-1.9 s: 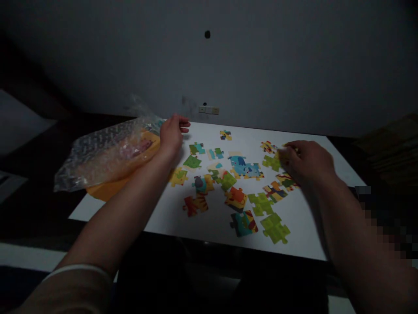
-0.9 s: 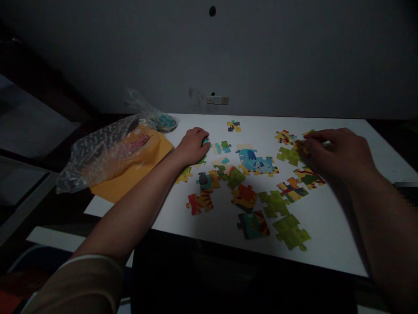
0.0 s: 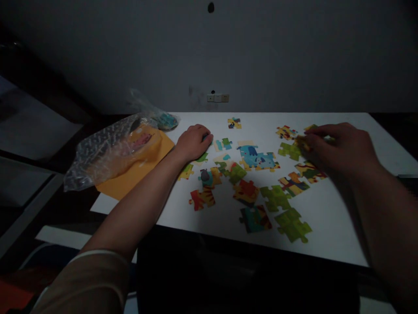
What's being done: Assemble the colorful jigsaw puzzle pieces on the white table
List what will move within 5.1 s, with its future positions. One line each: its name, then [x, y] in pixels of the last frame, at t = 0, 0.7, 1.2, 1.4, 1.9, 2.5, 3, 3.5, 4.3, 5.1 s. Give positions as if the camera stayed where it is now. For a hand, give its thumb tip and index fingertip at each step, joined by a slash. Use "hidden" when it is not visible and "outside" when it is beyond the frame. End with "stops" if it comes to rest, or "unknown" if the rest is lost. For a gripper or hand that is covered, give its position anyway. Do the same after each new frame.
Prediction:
teal puzzle piece with red and yellow stripes: [255, 218] [255, 218] [253, 220] [256, 222] [261, 161] [281, 144] [261, 131] [261, 133] stops
green-backed leafy puzzle piece: [235, 173] [235, 173] [235, 173] [235, 173] [235, 173] [234, 171] [229, 155] stops
green and cream puzzle piece: [221, 167] [221, 167] [221, 167] [221, 167] [221, 167] hidden hidden [221, 152] stops
left hand: [211, 137]/[211, 137] [217, 139]/[213, 130] [217, 140]/[213, 131] [216, 138]/[213, 132] [214, 137]/[215, 135] [227, 167]/[228, 136] [224, 153]/[224, 139] [220, 160]/[226, 146] [217, 159]/[218, 149] [217, 160]/[220, 151]
right hand: [308, 138]/[305, 134] [262, 241]/[239, 214] [260, 227]/[246, 217] [262, 228]/[248, 219] [267, 178]/[254, 174] [284, 141]/[283, 129] [259, 130]/[258, 129] [257, 133]/[254, 133] [315, 129]/[307, 128] [359, 109]/[352, 115]

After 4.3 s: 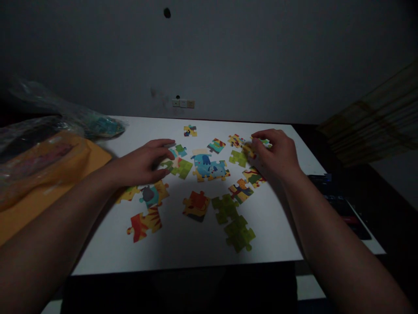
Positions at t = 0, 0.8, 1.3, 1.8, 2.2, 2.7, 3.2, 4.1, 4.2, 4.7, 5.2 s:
pastel striped puzzle piece: [268, 162] [268, 162] [268, 162] [268, 162] [268, 162] [266, 159] [265, 150] [270, 155] [270, 158] [270, 161] [279, 147]
green and cream puzzle piece: [168, 165] [169, 165] [174, 158] hidden hidden hidden hidden hidden hidden hidden hidden
left hand: [169, 173]/[172, 161] [169, 174]/[175, 162] [175, 161]/[178, 160] [171, 197]/[186, 199] [182, 206]/[193, 203] [196, 198]/[205, 198] [184, 199]/[190, 203] [176, 189]/[184, 191] [177, 188]/[183, 190] [174, 190]/[182, 192] [174, 189]/[181, 191]
right hand: [255, 140]/[250, 139] [282, 125]/[279, 129] [313, 122]/[308, 125] unknown

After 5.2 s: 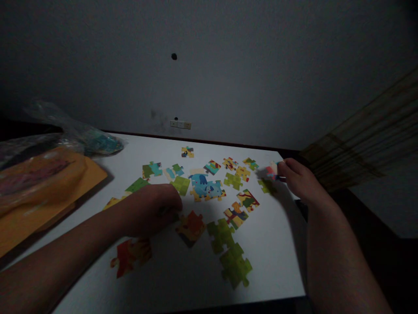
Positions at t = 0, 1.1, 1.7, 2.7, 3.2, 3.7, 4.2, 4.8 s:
pastel striped puzzle piece: [270, 173] hidden hidden hidden [267, 195] stops
green-backed red and yellow puzzle piece: [266, 185] [264, 180] [262, 170] [265, 180] [265, 179] hidden hidden [262, 182]
left hand: [168, 212]/[176, 215] [169, 211]/[175, 214] [168, 211]/[174, 215] [171, 208]/[177, 210] [173, 208]/[177, 209] [173, 199]/[177, 198] [176, 191]/[182, 174] [178, 200]/[190, 181]
right hand: [275, 165]/[275, 173] [263, 187]/[266, 180] [265, 172]/[266, 176] [277, 161]/[279, 169] [261, 179]/[270, 183] [231, 185]/[229, 177] [231, 187]/[228, 184] [225, 232]/[217, 219]

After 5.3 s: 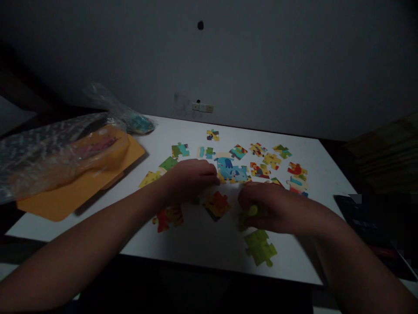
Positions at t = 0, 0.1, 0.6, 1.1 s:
green-backed orange puzzle piece: [248, 214] [253, 210] [244, 206] [241, 204]
left hand: [210, 181]/[215, 184] [212, 190]/[213, 192] [193, 166]/[198, 163] [207, 184]/[212, 171]
right hand: [251, 220]/[244, 212] [248, 213]/[245, 213] [244, 221]/[235, 217] [275, 263]/[251, 228]

